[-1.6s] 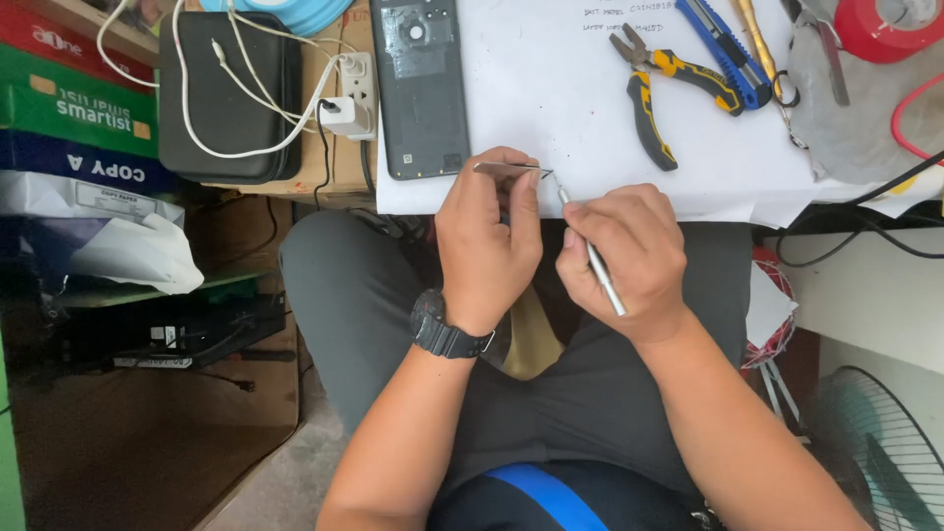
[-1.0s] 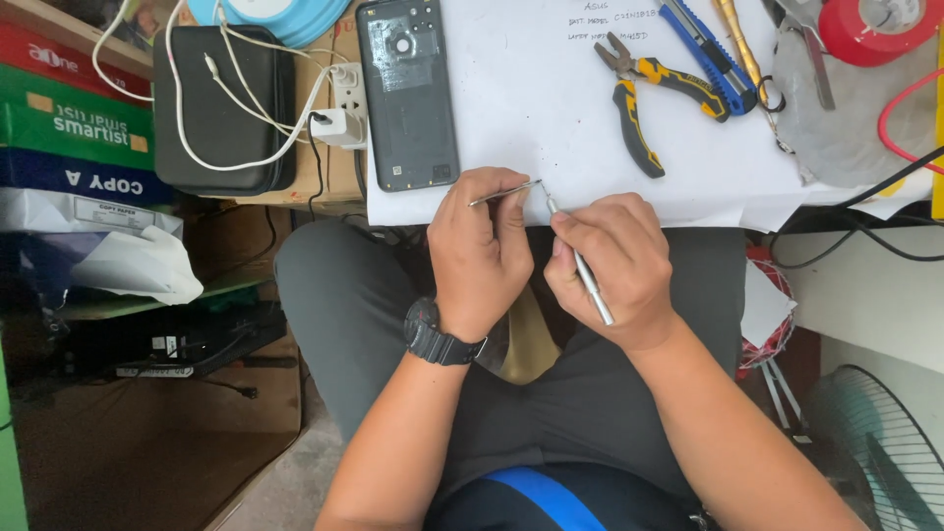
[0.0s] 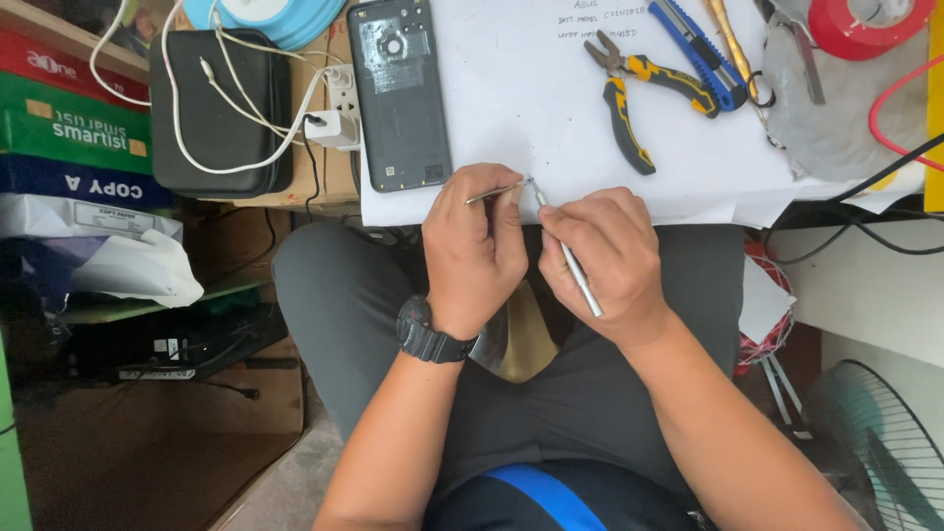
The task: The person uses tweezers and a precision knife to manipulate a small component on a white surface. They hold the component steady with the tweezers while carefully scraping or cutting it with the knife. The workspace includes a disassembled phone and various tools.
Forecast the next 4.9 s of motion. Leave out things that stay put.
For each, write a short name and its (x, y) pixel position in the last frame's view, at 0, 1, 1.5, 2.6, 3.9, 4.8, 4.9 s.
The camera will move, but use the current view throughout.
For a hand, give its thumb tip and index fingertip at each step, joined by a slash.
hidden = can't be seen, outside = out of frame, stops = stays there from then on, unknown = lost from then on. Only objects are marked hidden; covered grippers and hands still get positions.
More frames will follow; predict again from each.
silver precision knife: (565, 249) (573, 246) (582, 239) (584, 239) (576, 242) stops
right hand: (554, 224)/(542, 221) (557, 222)/(548, 214) (562, 213)/(552, 206) (564, 216)/(558, 205) (556, 220)/(549, 209) stops

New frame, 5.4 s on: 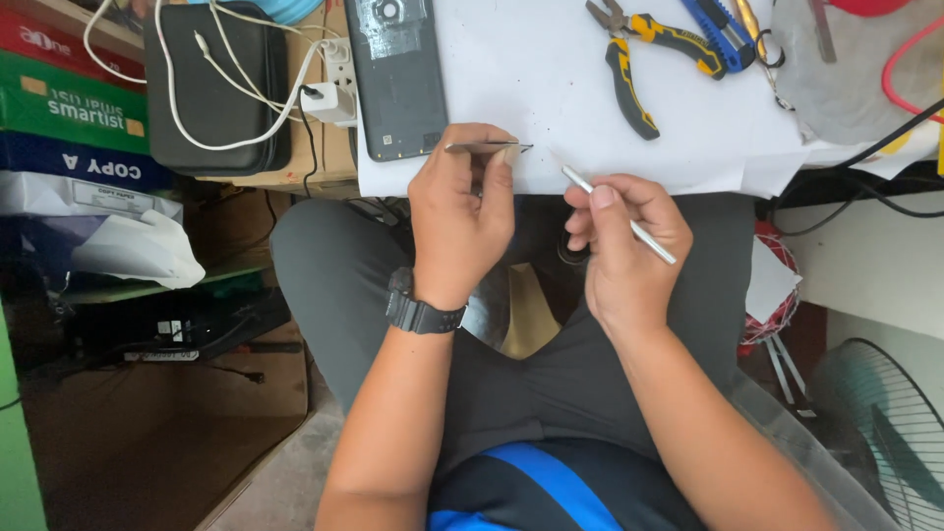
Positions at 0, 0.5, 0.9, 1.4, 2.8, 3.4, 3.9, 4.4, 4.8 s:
silver precision knife: (615, 211) (596, 198) (596, 201) (596, 198) (604, 196) (605, 196) (603, 195) (600, 196) (595, 198)
right hand: (604, 191)/(596, 185) (589, 181)/(578, 177) (591, 178)/(577, 179) (592, 178)/(578, 179) (593, 174)/(580, 174) (588, 174)/(579, 175) (587, 173)/(576, 174) stops

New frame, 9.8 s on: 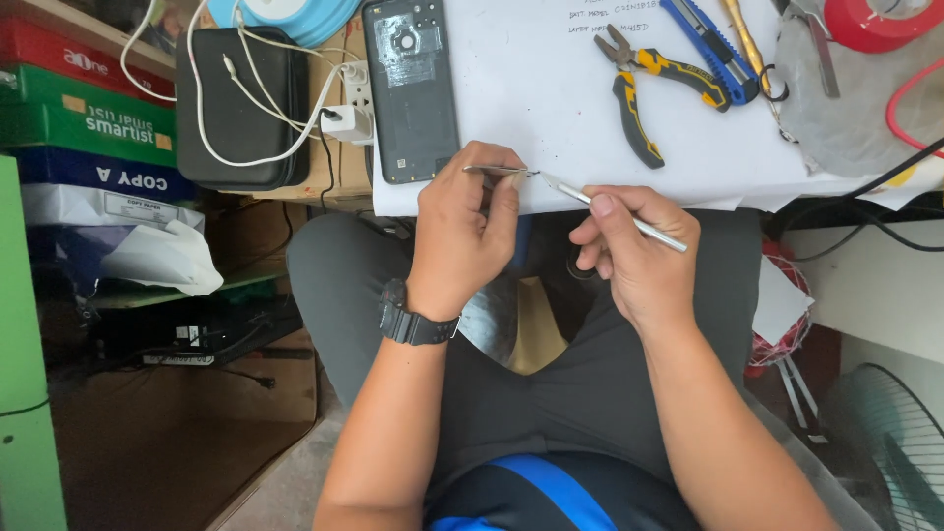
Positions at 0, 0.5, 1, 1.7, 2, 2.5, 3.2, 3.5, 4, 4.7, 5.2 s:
silver precision knife: (612, 211) (609, 211) (612, 213) (615, 213) (610, 216) (601, 214) (602, 227) (597, 225) (593, 224) (595, 234) (594, 233)
right hand: (599, 196)/(587, 192) (596, 196)/(582, 196) (599, 195)/(586, 197) (600, 197)/(587, 197) (595, 197)/(579, 193) (588, 197)/(573, 188) (586, 208)/(576, 198) (586, 206)/(574, 196) (575, 211)/(570, 193) (576, 216)/(571, 204) (574, 213)/(570, 201)

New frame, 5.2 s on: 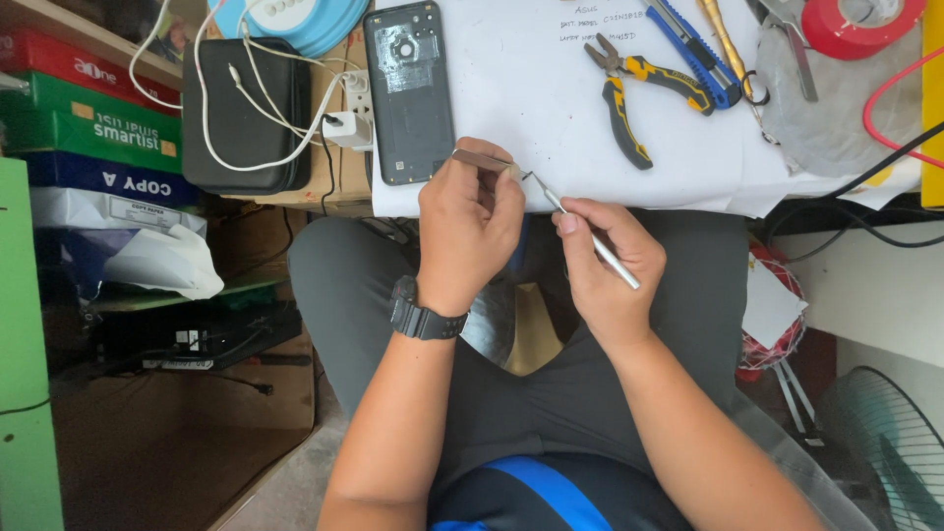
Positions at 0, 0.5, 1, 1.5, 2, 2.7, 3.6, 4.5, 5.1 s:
silver precision knife: (586, 232) (567, 246) (560, 242) (563, 241) (579, 238) (574, 239) (578, 239) (574, 241) (594, 224)
right hand: (566, 213)/(562, 201) (550, 222)/(546, 211) (546, 217)/(541, 209) (548, 217)/(541, 208) (560, 218)/(556, 204) (554, 216)/(551, 208) (558, 215)/(553, 206) (557, 213)/(551, 206) (569, 203)/(565, 202)

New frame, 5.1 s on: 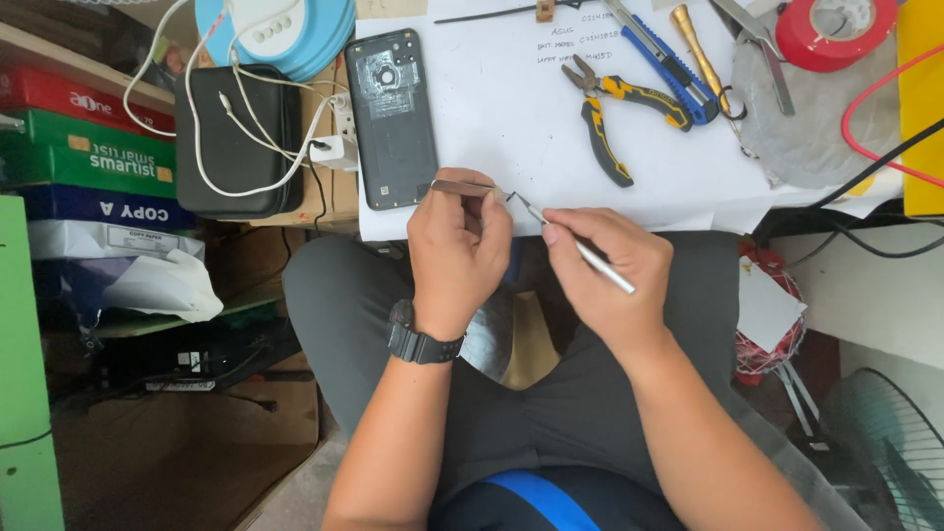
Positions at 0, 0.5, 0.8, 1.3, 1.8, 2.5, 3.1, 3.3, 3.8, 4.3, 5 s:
silver precision knife: (575, 245) (567, 251) (559, 256) (555, 256) (573, 253) (571, 252) (565, 254) (561, 257) (570, 252) (569, 253) (562, 257)

